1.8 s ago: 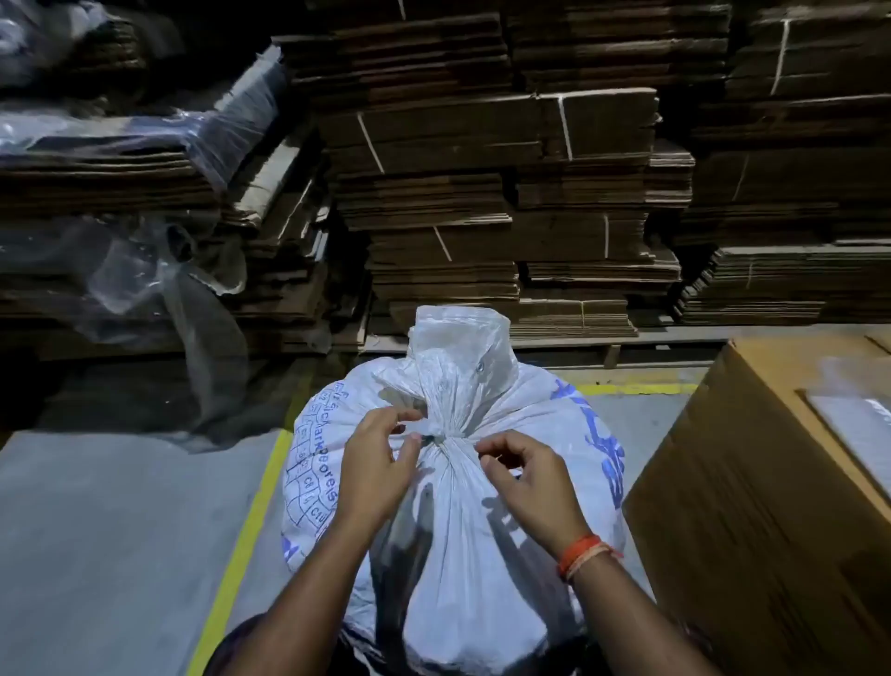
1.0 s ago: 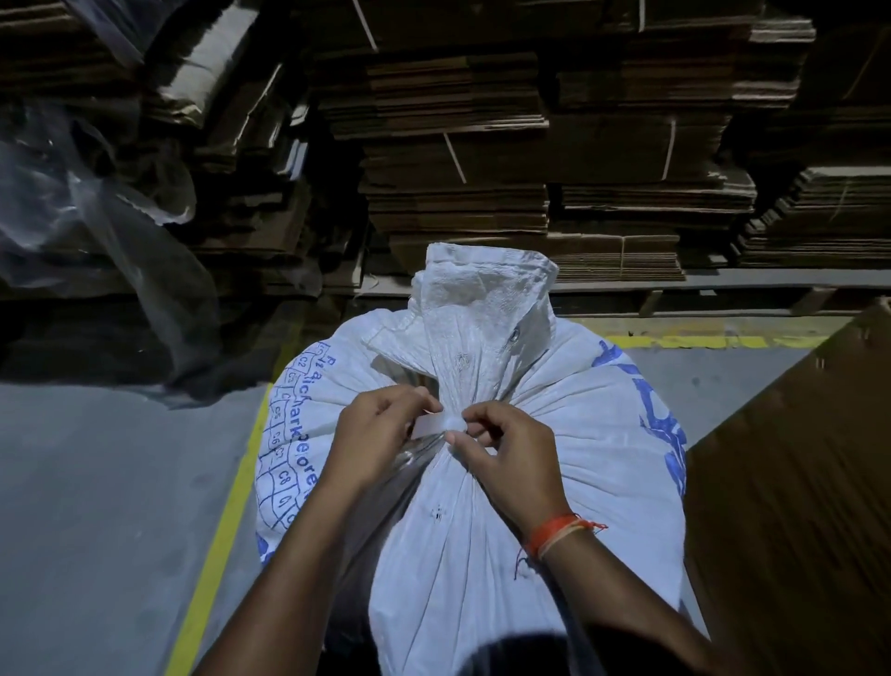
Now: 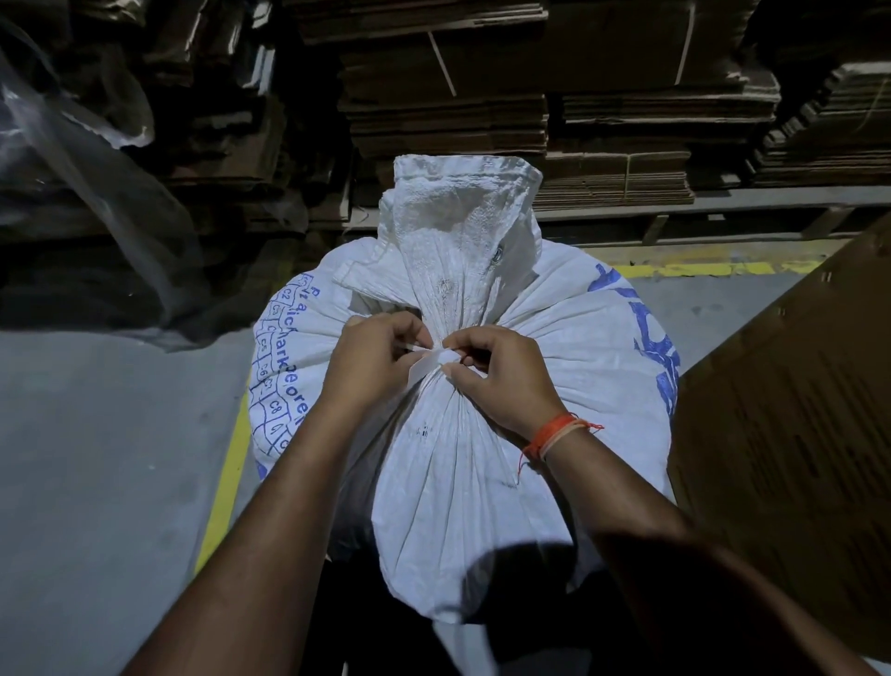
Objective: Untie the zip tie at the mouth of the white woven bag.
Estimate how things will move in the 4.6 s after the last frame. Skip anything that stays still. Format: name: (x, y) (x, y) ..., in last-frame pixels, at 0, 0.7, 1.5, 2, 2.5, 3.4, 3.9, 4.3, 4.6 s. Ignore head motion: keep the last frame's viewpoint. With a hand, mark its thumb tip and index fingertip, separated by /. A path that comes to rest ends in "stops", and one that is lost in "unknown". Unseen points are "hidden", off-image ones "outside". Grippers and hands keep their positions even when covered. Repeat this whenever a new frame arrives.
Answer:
left hand: (429, 358)/(429, 350) (431, 356)/(430, 361) (427, 358)/(431, 361) (424, 360)/(435, 366) (434, 366)/(432, 363) (426, 363)/(425, 366) (435, 370)/(437, 373) (427, 367)/(430, 371) (436, 364)/(436, 368)
right hand: (452, 366)/(447, 347) (451, 366)/(448, 347) (451, 367)/(448, 347) (449, 369)/(452, 360) (446, 370)/(452, 364) stops

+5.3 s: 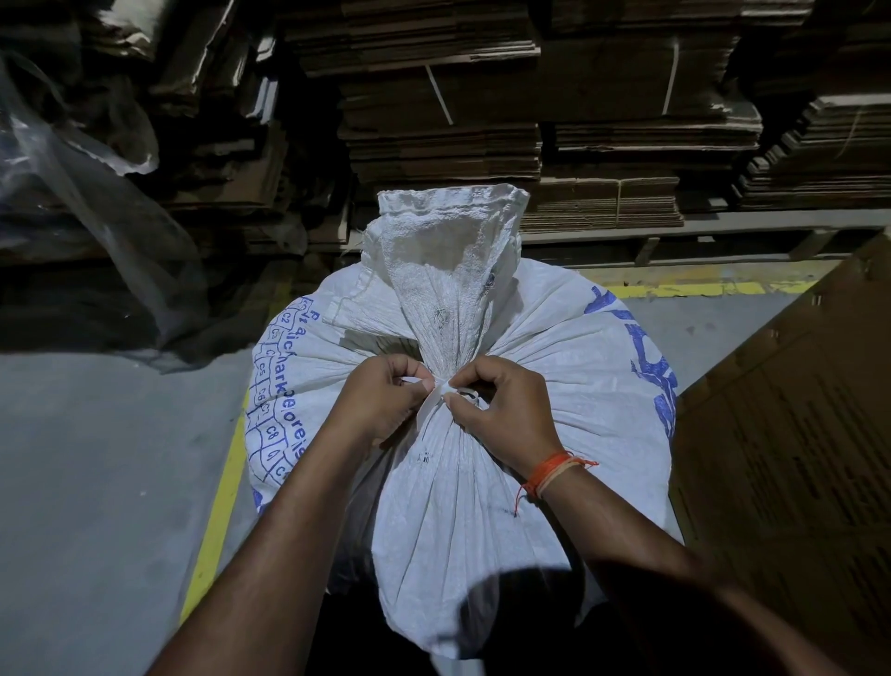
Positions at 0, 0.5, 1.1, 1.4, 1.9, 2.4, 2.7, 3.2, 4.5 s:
left hand: (431, 384)/(430, 388) (433, 387)/(435, 391) (432, 388)/(434, 392) (433, 388)/(435, 391) (426, 385)/(428, 390) (424, 389)/(427, 392) (430, 390)/(431, 392) (422, 387)/(427, 391) (455, 378)/(444, 393)

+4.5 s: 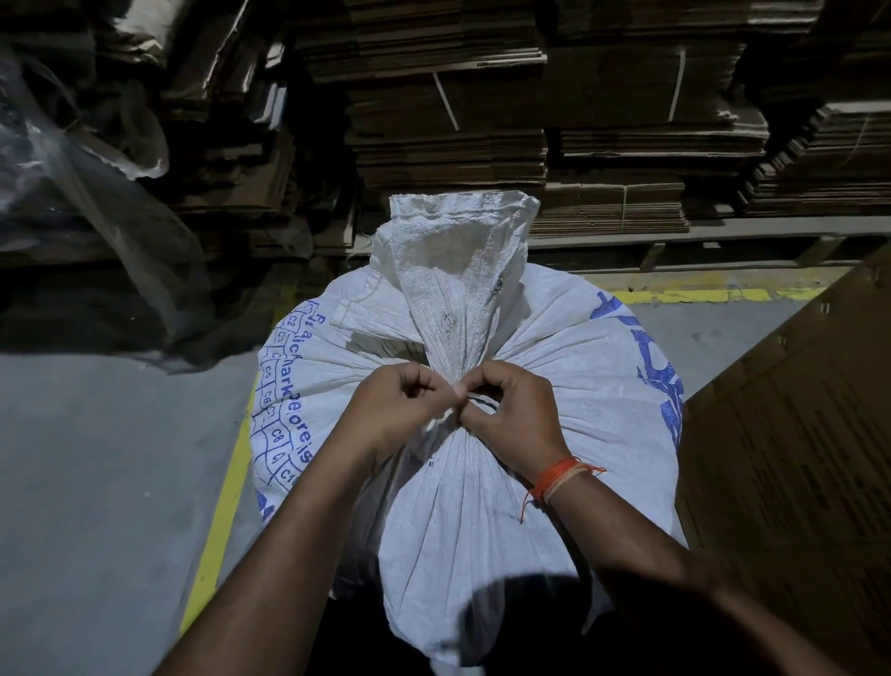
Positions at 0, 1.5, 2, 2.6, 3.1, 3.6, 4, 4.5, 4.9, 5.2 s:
left hand: (462, 383)/(450, 398) (445, 387)/(450, 380) (441, 394)/(443, 393) (450, 400)/(450, 397) stops
right hand: (458, 400)/(462, 396) (484, 402)/(482, 404) (482, 403)/(485, 408) (477, 403)/(482, 409) (495, 407)/(495, 408) (487, 407)/(489, 410) (495, 410)/(492, 408) (486, 408)/(488, 409) (495, 412)/(495, 412) (494, 410)/(493, 413)

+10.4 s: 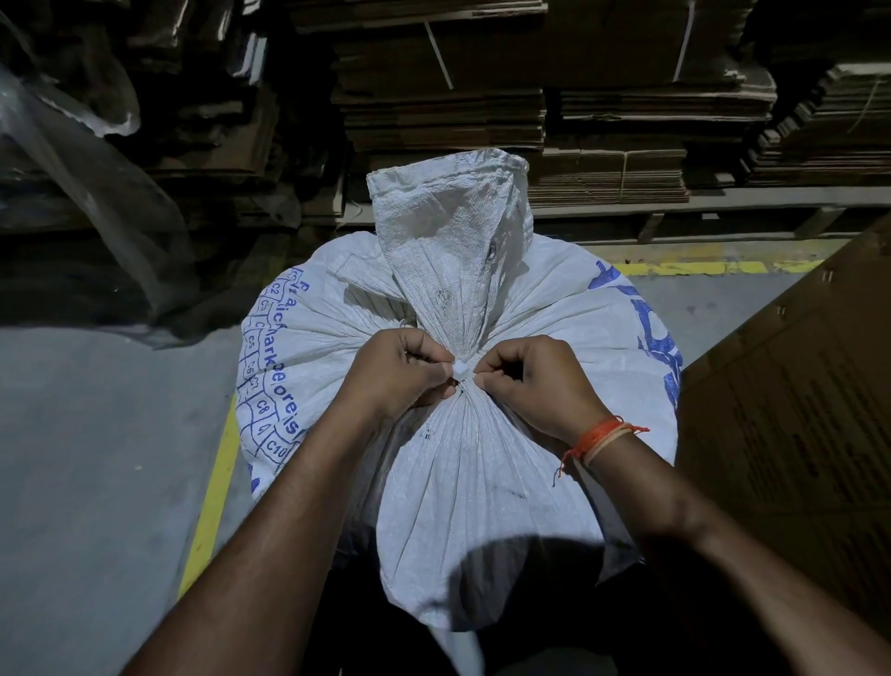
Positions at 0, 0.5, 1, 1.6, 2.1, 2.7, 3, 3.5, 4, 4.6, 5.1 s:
left hand: (446, 374)/(441, 371) (446, 374)/(440, 373) (445, 375)/(439, 373) (447, 374)/(444, 373) (450, 375)/(446, 373) (452, 373)/(446, 373) (448, 374)/(443, 372) (447, 374)/(441, 374) (446, 377)/(447, 374) (436, 346)/(408, 338) (411, 359)/(403, 351)
right hand: (480, 378)/(480, 380) (490, 383)/(490, 388) (487, 381)/(486, 387) (489, 384)/(488, 390) (488, 382)/(486, 387) (495, 374)/(488, 371) (483, 378)/(482, 374) (478, 375)/(468, 361) (456, 382)/(463, 367) (460, 383)/(464, 361) (466, 382)/(465, 356)

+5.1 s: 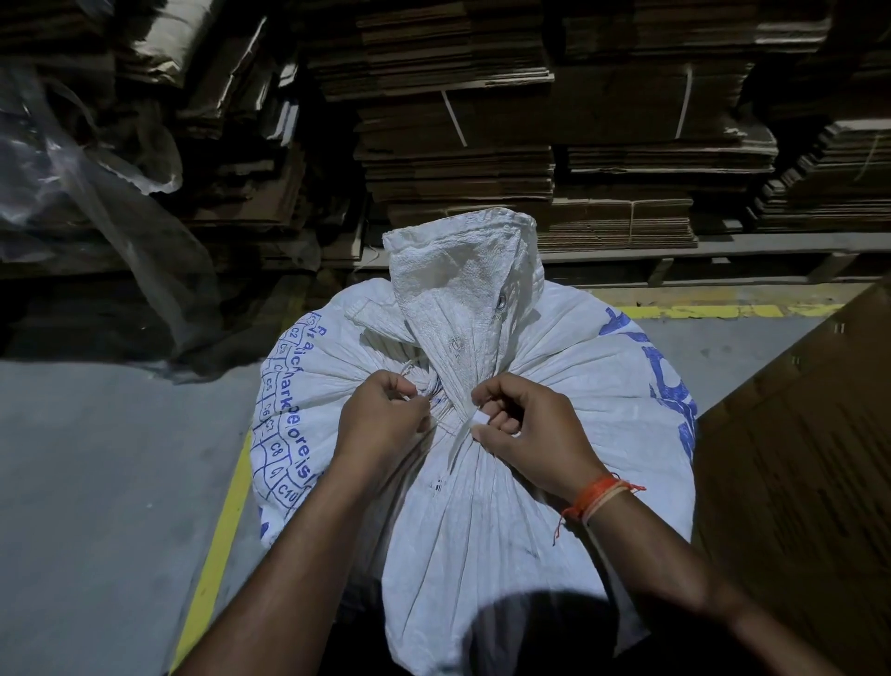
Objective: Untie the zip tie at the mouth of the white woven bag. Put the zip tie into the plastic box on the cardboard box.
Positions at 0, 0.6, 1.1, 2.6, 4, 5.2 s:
white zip tie: (472, 420) (514, 394) (526, 391) (613, 346) (657, 374) outside
left hand: (423, 406)/(416, 399) (416, 402)/(399, 379) (441, 379)/(438, 358) (542, 338)/(555, 335) (589, 385)/(581, 372) outside
right hand: (477, 431)/(476, 405) (521, 402)/(515, 397) (544, 409)/(536, 398) (650, 381)/(651, 365) (707, 454)/(708, 449) outside

